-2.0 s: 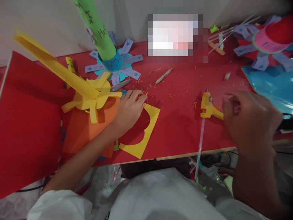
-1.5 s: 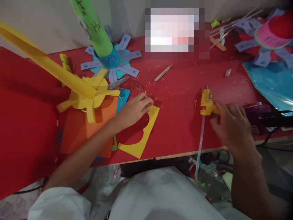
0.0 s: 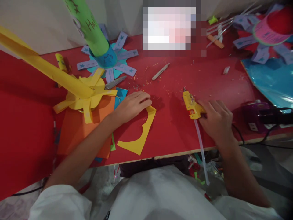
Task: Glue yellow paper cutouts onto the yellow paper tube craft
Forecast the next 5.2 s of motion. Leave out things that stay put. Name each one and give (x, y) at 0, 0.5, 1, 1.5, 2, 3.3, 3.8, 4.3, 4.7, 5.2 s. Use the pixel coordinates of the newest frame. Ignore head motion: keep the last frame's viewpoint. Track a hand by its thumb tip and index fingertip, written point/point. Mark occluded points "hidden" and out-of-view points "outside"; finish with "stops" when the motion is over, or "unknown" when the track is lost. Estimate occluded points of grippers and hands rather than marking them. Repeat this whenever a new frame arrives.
yellow hot glue gun: (193, 106) (193, 106) (193, 106) (193, 106) (193, 106) (187, 113) (156, 114) (154, 112) (157, 113) (162, 120)
left hand: (145, 102)/(149, 104) (147, 105)/(149, 107) (147, 104)/(150, 105) (146, 104)/(149, 105) (146, 103)/(149, 106) (132, 106)/(141, 107) (133, 106)/(142, 105) (129, 106)/(140, 106) stops
right hand: (201, 110)/(196, 102) (201, 110)/(196, 102) (201, 109)/(196, 101) (201, 110)/(196, 101) (200, 110)/(196, 101) (197, 114)/(188, 107) (172, 110)/(166, 110) (169, 108)/(169, 111) (173, 110)/(172, 113) (177, 113)/(176, 117)

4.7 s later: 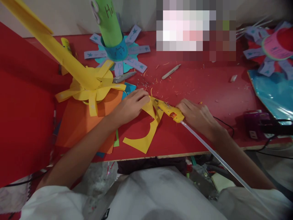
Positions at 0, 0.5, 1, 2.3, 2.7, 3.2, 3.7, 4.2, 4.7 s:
yellow hot glue gun: (171, 112) (174, 119) hidden (178, 129) (181, 121) (179, 131) (179, 132) (182, 133) (197, 107)
left hand: (138, 102)/(148, 104) (136, 103)/(148, 104) (137, 103)/(148, 104) (137, 104)/(148, 103) (138, 103)/(148, 103) (139, 102)/(147, 103) (138, 103)/(147, 103) (139, 103)/(147, 102) (145, 100)/(154, 90)
right hand: (180, 111)/(178, 113) (184, 114)/(182, 118) unknown

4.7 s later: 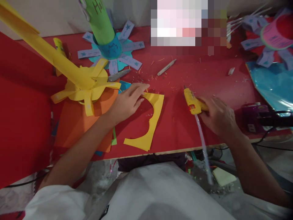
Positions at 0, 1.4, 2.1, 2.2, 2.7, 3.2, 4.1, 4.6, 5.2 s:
yellow paper cutout: (153, 123) (155, 124) (167, 114) (167, 115) (166, 114) (166, 114) (167, 115) (167, 115) (163, 113)
yellow hot glue gun: (194, 103) (204, 100) stops
left hand: (140, 98)/(149, 87) (142, 96)/(138, 95) (146, 92)/(142, 93) (146, 92)/(142, 95) stops
right hand: (200, 110)/(196, 99) (161, 102)/(163, 100) (160, 89)/(165, 94) (160, 89)/(166, 94) (161, 86)/(163, 91) (161, 87)/(164, 91) (158, 88)/(162, 93) (159, 88)/(162, 93) (187, 69)/(189, 85)

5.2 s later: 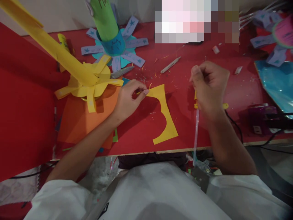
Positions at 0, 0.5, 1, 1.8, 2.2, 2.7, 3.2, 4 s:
yellow paper cutout: (165, 111) (169, 111) (167, 104) (165, 100) (166, 101) stops
left hand: (150, 89)/(145, 93) (151, 91)/(147, 94) (144, 92)/(143, 94) (138, 87)/(137, 89) (141, 87)/(138, 94) (151, 98)/(148, 96) (144, 90)/(139, 93) (137, 81)/(134, 80)
right hand: (193, 66)/(193, 83) (166, 87)/(168, 90) (173, 88)/(171, 90) (176, 89)/(173, 94) (172, 92)/(170, 98) (170, 94)/(167, 99) stops

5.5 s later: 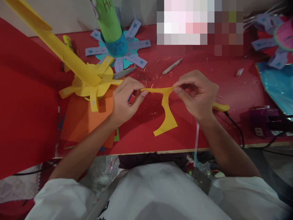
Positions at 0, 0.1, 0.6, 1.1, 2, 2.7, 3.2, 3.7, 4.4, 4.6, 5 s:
yellow paper cutout: (166, 104) (166, 104) (166, 108) (161, 105) (162, 105) (160, 102) (161, 100) (163, 97) (164, 103) (165, 101) (163, 100)
yellow hot glue gun: (218, 106) (218, 106) (218, 106) (218, 106) (218, 106) (218, 106) (214, 100) (207, 103) (192, 123) (192, 124) (194, 118)
left hand: (150, 93)/(145, 93) (150, 93)/(145, 94) (149, 88)/(141, 93) (140, 87)/(147, 79) (150, 100)/(154, 99) (168, 131)/(167, 125) (162, 121)/(170, 120) (150, 106)/(157, 100) (158, 109)/(164, 104) (156, 106)/(160, 102) (154, 105)/(152, 107)
right hand: (173, 87)/(174, 89) (172, 86)/(173, 88) (173, 82)/(173, 87) (167, 93)/(157, 95) (172, 97)/(161, 104) (214, 111)/(211, 94) (209, 110)/(209, 95) (199, 113)/(196, 103) (191, 125)/(187, 123) (189, 125)/(184, 123) (190, 121)/(184, 119)

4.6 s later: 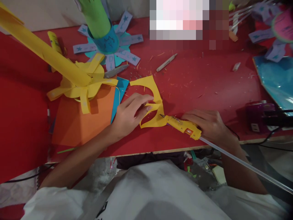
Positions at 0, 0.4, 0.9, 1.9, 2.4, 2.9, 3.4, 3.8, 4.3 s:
yellow hot glue gun: (184, 127) (184, 122) (181, 115) (181, 122) (176, 118) (176, 117) (176, 126) (178, 129) (179, 134)
left hand: (149, 106)/(153, 102) (147, 106)/(146, 108) (156, 113)/(157, 108) (140, 122)/(143, 121) (133, 120)/(139, 121) (137, 121)/(138, 122) (137, 120)/(136, 122) (136, 122)/(137, 124) (135, 122)/(136, 125)
right hand: (185, 124)/(180, 122) (185, 120)/(179, 118) (182, 116)/(182, 114) (183, 121)/(179, 118) (179, 118)/(176, 116) (180, 116)/(178, 115) (179, 124)/(183, 126) (181, 126)/(185, 129) (183, 131)/(184, 133)

